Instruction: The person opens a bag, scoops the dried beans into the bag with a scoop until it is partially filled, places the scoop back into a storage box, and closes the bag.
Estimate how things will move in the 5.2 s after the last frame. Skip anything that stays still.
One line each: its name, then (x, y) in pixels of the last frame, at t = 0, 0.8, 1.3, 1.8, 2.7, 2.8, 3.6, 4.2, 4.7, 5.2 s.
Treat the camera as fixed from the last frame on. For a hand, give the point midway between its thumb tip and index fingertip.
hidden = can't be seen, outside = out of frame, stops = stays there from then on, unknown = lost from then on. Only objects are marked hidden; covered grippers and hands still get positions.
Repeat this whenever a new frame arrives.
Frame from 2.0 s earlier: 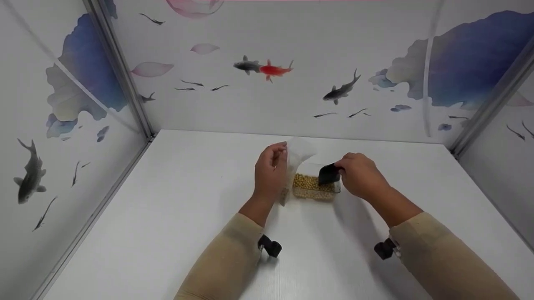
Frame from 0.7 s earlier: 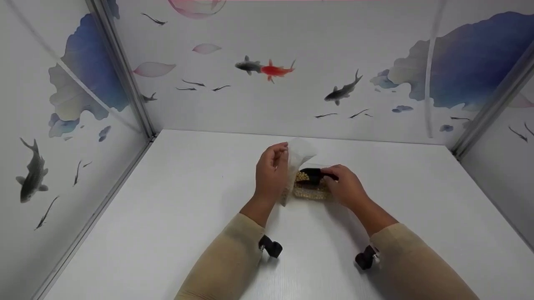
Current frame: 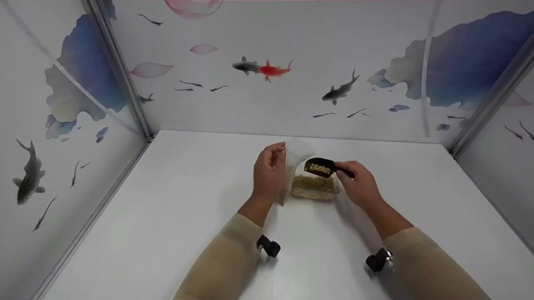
black plastic scoop: (322, 167) (324, 143) (325, 142) (334, 145) (329, 181) (328, 183) (312, 182) (312, 181) (315, 177) (320, 172)
right hand: (339, 168) (342, 145) (341, 143) (350, 147) (340, 177) (338, 179) (323, 182) (325, 180) (330, 177) (336, 172)

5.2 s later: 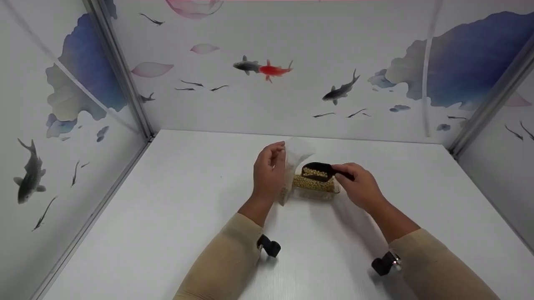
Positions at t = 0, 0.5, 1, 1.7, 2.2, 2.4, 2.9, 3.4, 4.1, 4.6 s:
black plastic scoop: (320, 172) (333, 149) (322, 143) (325, 143) (336, 153) (333, 166) (325, 175) (309, 177) (311, 175) (317, 172)
right hand: (337, 171) (350, 150) (340, 142) (342, 142) (352, 153) (347, 163) (335, 169) (323, 175) (326, 175) (333, 171)

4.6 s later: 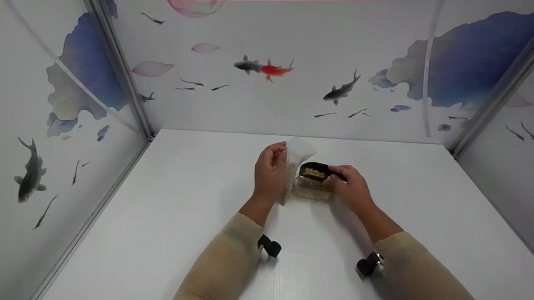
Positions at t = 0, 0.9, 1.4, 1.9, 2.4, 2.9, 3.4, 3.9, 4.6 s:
black plastic scoop: (317, 172) (322, 145) (323, 141) (331, 146) (333, 163) (327, 182) (312, 182) (311, 179) (324, 165)
right hand: (334, 171) (343, 145) (344, 141) (351, 146) (351, 164) (341, 177) (326, 181) (328, 178) (343, 164)

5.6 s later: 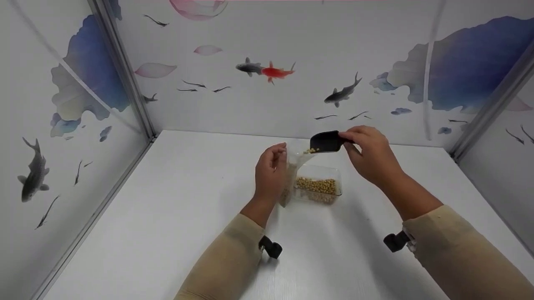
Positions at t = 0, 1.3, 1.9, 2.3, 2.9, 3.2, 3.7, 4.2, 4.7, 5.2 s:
black plastic scoop: (327, 142) (313, 185) (338, 196) stops
translucent zip bag: (291, 171) (292, 172) (290, 174) (285, 181) (276, 188) (274, 189) (273, 191) stops
left hand: (290, 151) (289, 152) (286, 157) (283, 165) (268, 155) (274, 160) (270, 164) (259, 167) (262, 171) (259, 171)
right hand: (345, 140) (326, 183) (311, 166) (299, 165) (292, 171) (288, 174) (289, 176) (298, 173) stops

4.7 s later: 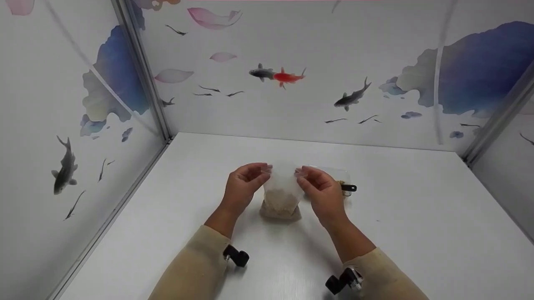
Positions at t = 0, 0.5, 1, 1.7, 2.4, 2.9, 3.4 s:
left hand: (273, 170) (271, 171) (270, 171) (279, 173) (280, 174) (285, 174) (286, 174)
right hand: (303, 174) (306, 174) (307, 175) (301, 176) (301, 177) (293, 176) (293, 177)

